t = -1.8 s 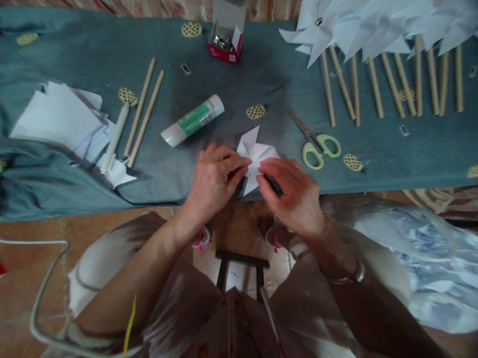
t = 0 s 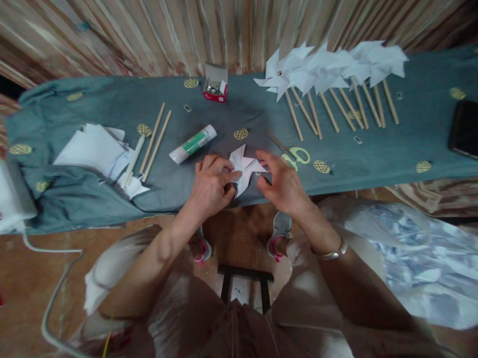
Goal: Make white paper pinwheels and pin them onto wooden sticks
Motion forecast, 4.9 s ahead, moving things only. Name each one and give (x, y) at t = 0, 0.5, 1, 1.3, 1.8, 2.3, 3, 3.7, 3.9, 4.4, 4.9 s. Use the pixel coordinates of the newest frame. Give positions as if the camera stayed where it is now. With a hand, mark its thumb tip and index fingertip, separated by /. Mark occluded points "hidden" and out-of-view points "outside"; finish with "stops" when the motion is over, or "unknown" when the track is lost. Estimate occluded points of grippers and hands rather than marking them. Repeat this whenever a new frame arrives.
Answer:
white paper pinwheel: (243, 171) (243, 169) (243, 168) (243, 167) (243, 167) (245, 167) (253, 175) (256, 171) (255, 173) (248, 178) (245, 172)
left hand: (231, 185)/(241, 178) (232, 183)/(240, 175) (233, 182)/(239, 175) (230, 179)/(239, 176) (238, 175)/(241, 173) (243, 170)/(243, 170) (251, 186)/(253, 184) (245, 182)/(234, 149) (232, 167)/(239, 163) (253, 187)/(247, 179) (245, 179)/(243, 170)
right hand: (262, 178)/(253, 154) (251, 175)/(247, 154) (249, 171)/(246, 154) (249, 169)/(244, 154) (249, 169)/(246, 155) (263, 166)/(260, 169) (251, 171)/(249, 171) (255, 169)/(253, 169) (253, 172)/(251, 169) (246, 179)/(247, 179) (256, 164)/(258, 182)

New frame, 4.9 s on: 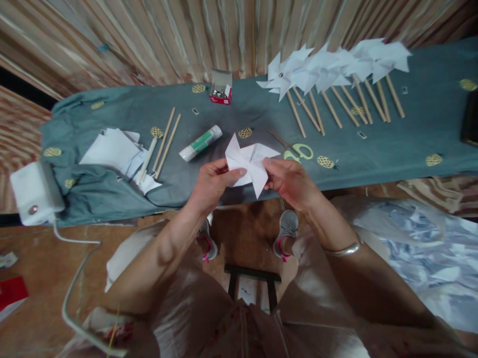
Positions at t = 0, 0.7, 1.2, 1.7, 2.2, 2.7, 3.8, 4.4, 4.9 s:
white paper pinwheel: (249, 165) (249, 165) (249, 165) (249, 166) (249, 166) (250, 166) (251, 167) (247, 169) (233, 162)
left hand: (249, 172)/(247, 164) (248, 171)/(247, 167) (251, 170)/(249, 166) (252, 171)/(249, 166) (251, 171)/(249, 168) (252, 172)/(249, 167) (253, 170)/(252, 168) (252, 173)/(249, 173) (236, 162)/(232, 166)
right hand: (258, 157)/(262, 174) (254, 168)/(258, 182) (254, 171)/(263, 186) (255, 172)/(264, 187) (254, 171)/(262, 187) (254, 169)/(260, 185) (248, 171)/(256, 180) (246, 174)/(249, 177) (235, 169)/(241, 172)

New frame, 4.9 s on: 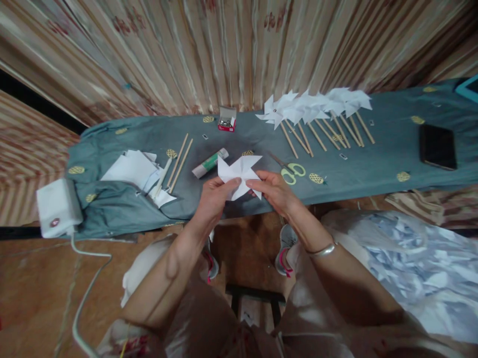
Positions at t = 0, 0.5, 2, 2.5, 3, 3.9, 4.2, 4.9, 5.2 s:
white paper pinwheel: (242, 178) (218, 165) (160, 153) (151, 146) (159, 146) (184, 151) (196, 155) (213, 161) (220, 161)
left hand: (245, 178)/(240, 181) (225, 166)/(222, 164) (166, 155)/(165, 159) (152, 147)/(148, 151) (162, 148)/(161, 154) (186, 152)/(183, 152) (199, 157)/(197, 157) (217, 164)/(214, 165) (223, 162)/(221, 163)
right hand: (245, 183)/(248, 186) (234, 177)/(236, 170) (235, 131)/(231, 132) (226, 120)/(224, 125) unknown

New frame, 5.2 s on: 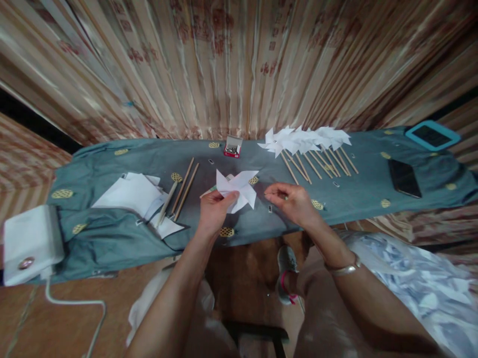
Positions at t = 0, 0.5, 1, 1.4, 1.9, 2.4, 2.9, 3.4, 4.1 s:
white paper pinwheel: (238, 190) (257, 192) (276, 199) (277, 199) (277, 201) (277, 203) (274, 204) (274, 206) (274, 209)
metal thumbtack: (266, 194) (275, 204) (284, 205) (284, 206) (284, 207) (283, 209) (283, 209) (283, 210) (278, 210)
left hand: (242, 192)/(237, 192) (263, 195)/(258, 193) (283, 204)/(277, 200) (288, 207)/(279, 203) (290, 208)/(281, 205) (289, 210)/(280, 206) (283, 210)/(277, 206) stops
right hand: (266, 197)/(264, 198) (278, 203)/(276, 205) (285, 207)/(285, 209) (285, 210)/(286, 211) (286, 210)/(285, 211) (284, 212)/(284, 211) (283, 212)/(283, 210) (286, 212)/(283, 212) (282, 212)/(282, 196)

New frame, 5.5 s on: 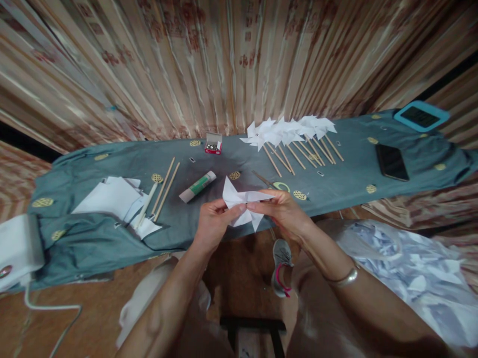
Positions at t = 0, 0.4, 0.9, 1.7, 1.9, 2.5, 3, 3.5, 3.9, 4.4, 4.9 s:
white paper pinwheel: (246, 204) (246, 204) (246, 203) (246, 203) (246, 204) (245, 205) (240, 204) (240, 199) (242, 195) (244, 195) (255, 197)
wooden stick: (167, 192) (167, 192) (167, 192) (167, 192) (167, 192) (167, 192) (167, 192) (167, 192) (167, 192) (167, 188) (217, 214)
metal thumbtack: (246, 205) (247, 205) (247, 204) (246, 204) (247, 205) (245, 205) (240, 204) (240, 198) (244, 195) (246, 195) (258, 197)
left hand: (250, 208)/(243, 203) (249, 207)/(244, 202) (250, 206)/(245, 203) (250, 206)/(244, 200) (250, 206)/(243, 200) (248, 205)/(241, 201) (244, 203)/(237, 199) (204, 184)/(206, 182) (168, 191)/(167, 185) (166, 192)/(168, 190) (216, 220)/(214, 217)
right hand: (246, 207)/(245, 198) (247, 206)/(245, 198) (247, 206)/(247, 199) (246, 206)/(246, 208) (245, 207)/(244, 207) (242, 212)/(244, 205) (240, 205)/(240, 204) (239, 200)/(241, 199) (244, 196)/(244, 196) (246, 195)/(247, 195) (259, 200)/(258, 196)

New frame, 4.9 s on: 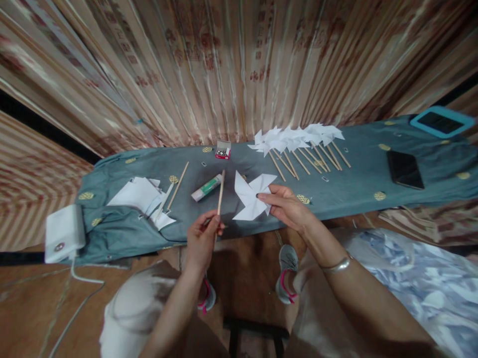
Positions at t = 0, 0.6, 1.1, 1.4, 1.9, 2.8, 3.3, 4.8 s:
white paper pinwheel: (255, 196) (242, 232) (240, 226) (237, 221) (234, 217) (233, 216) (233, 217) (234, 211)
wooden stick: (220, 204) (231, 231) (233, 230) (235, 230) (236, 232) (236, 233) (236, 233) (235, 242)
metal thumbtack: (257, 196) (246, 232) hidden hidden hidden hidden hidden hidden
left hand: (222, 215)/(220, 213) (237, 244)/(236, 242) (236, 242)/(239, 242) (235, 242)/(238, 243) (234, 241)/(238, 245) (234, 243)/(238, 246) (235, 242)/(238, 246) (239, 243)/(241, 242)
right hand: (258, 198)/(258, 195) (247, 235)/(244, 232) (246, 227)/(245, 230) (246, 220)/(243, 222) (244, 214)/(242, 217) (243, 211)/(240, 216) (243, 212)/(239, 215) (237, 211)/(239, 209)

